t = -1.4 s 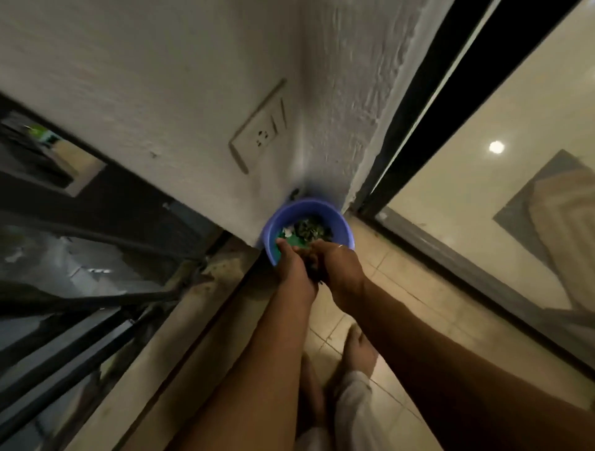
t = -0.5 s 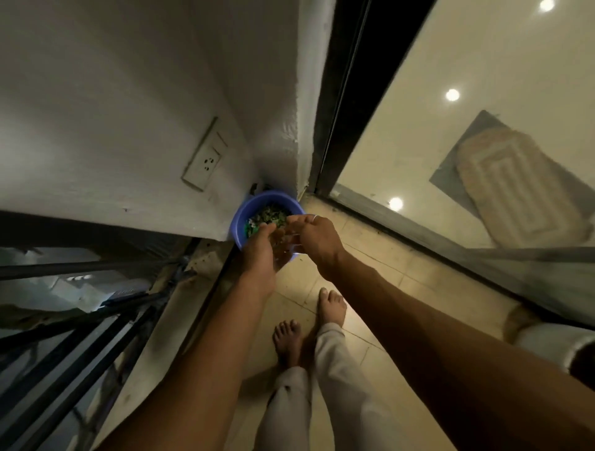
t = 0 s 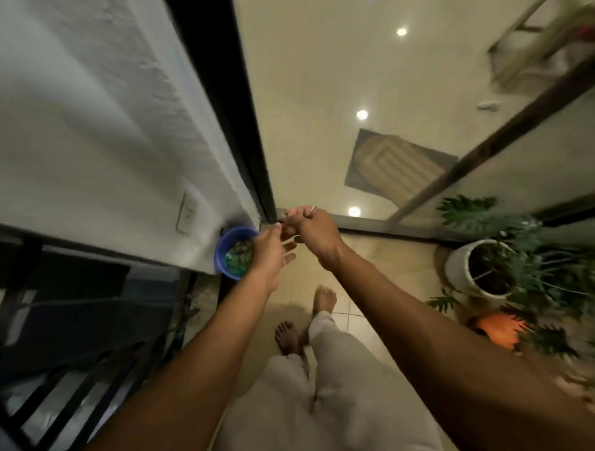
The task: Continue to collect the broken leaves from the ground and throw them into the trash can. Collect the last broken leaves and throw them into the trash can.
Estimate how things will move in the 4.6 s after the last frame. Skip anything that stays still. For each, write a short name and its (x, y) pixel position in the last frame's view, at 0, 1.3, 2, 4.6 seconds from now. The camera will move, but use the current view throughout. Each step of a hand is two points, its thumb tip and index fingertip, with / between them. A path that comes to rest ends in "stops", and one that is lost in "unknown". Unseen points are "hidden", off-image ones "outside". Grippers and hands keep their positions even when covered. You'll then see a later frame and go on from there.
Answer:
left hand: (280, 226)/(292, 228) outside (559, 444)/(558, 448) (502, 392)/(486, 398)
right hand: (292, 218)/(286, 221) outside outside (484, 425)/(496, 430)

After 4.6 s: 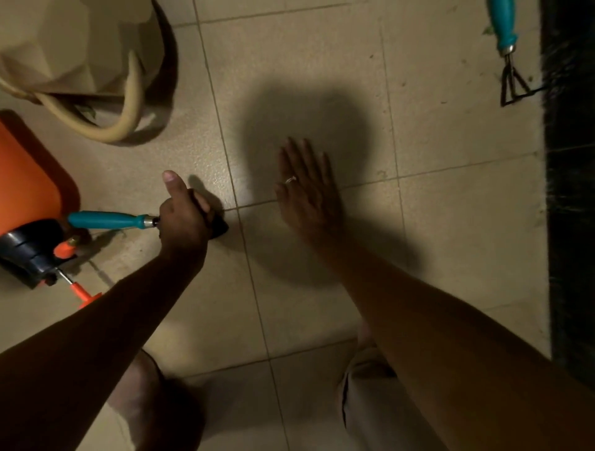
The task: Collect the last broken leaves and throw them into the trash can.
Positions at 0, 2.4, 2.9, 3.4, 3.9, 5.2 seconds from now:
left hand: (165, 173)/(209, 200) (246, 214)/(279, 254) (256, 235)/(284, 265) (245, 191)/(270, 215) (269, 159)/(303, 178) unknown
right hand: (280, 182)/(282, 148) (310, 208)/(307, 169) unknown

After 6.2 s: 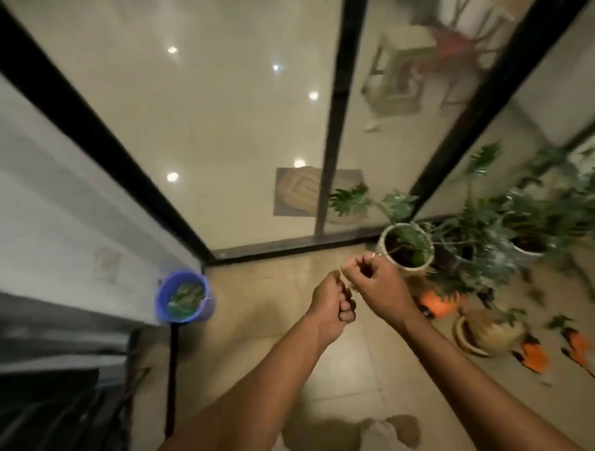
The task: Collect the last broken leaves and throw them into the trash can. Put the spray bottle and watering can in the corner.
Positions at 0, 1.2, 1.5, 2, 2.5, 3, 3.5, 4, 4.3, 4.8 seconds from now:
orange pump spray bottle: (437, 303) (437, 303) (437, 303) (437, 303) (437, 303) (437, 303) (437, 303) (432, 299) (434, 296) (447, 313)
left hand: (342, 277)/(342, 289) (145, 302)/(161, 304) (176, 294)/(186, 292) (274, 288)/(278, 291) (455, 376)/(460, 382) (519, 383)/(523, 392) (462, 326)/(459, 334) (421, 327)/(412, 310) (427, 325)/(415, 313) (433, 315)/(437, 319)
right hand: (348, 270)/(349, 278) (181, 286)/(179, 289) (197, 282)/(195, 285) (289, 295)/(287, 294) (474, 393)/(469, 388) (530, 394)/(522, 389) (475, 331)/(471, 331) (431, 325)/(429, 325) (435, 328)/(433, 323) (454, 311)/(450, 306)

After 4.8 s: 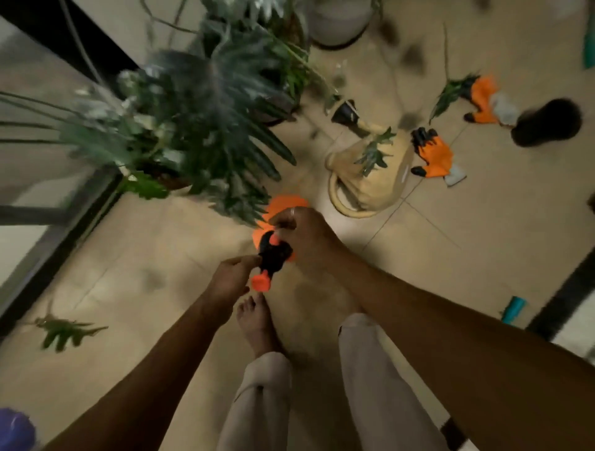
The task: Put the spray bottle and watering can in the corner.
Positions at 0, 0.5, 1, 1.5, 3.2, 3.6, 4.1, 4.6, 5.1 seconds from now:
orange pump spray bottle: (278, 232) (272, 389) hidden hidden hidden outside outside outside outside
left hand: (255, 261)/(263, 263) outside unknown
right hand: (279, 231)/(269, 224) (290, 342)/(247, 333) unknown

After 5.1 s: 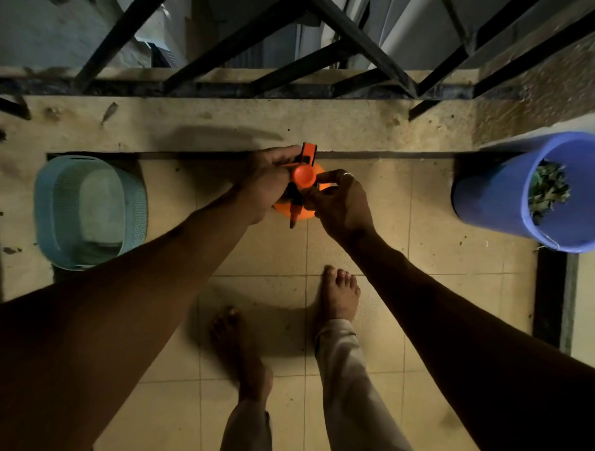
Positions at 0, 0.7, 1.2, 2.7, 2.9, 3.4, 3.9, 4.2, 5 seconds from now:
orange pump spray bottle: (300, 192) (307, 176) stops
left hand: (296, 167)/(303, 147) (291, 200)/(296, 183) unknown
right hand: (301, 184)/(317, 179) (332, 189)/(339, 175) unknown

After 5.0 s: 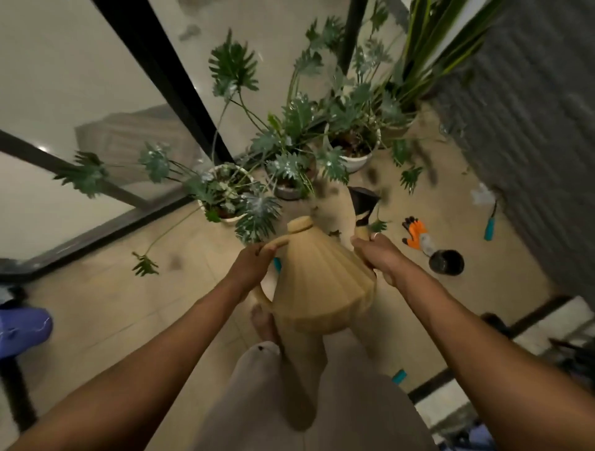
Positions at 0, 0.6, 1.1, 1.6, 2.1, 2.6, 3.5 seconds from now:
beige watering can: (318, 280) (258, 316) outside outside outside outside outside
left hand: (273, 242)/(276, 254) (170, 289)/(174, 288) outside outside outside outside outside
right hand: (353, 235)/(358, 238) (279, 217)/(288, 226) outside outside outside outside outside

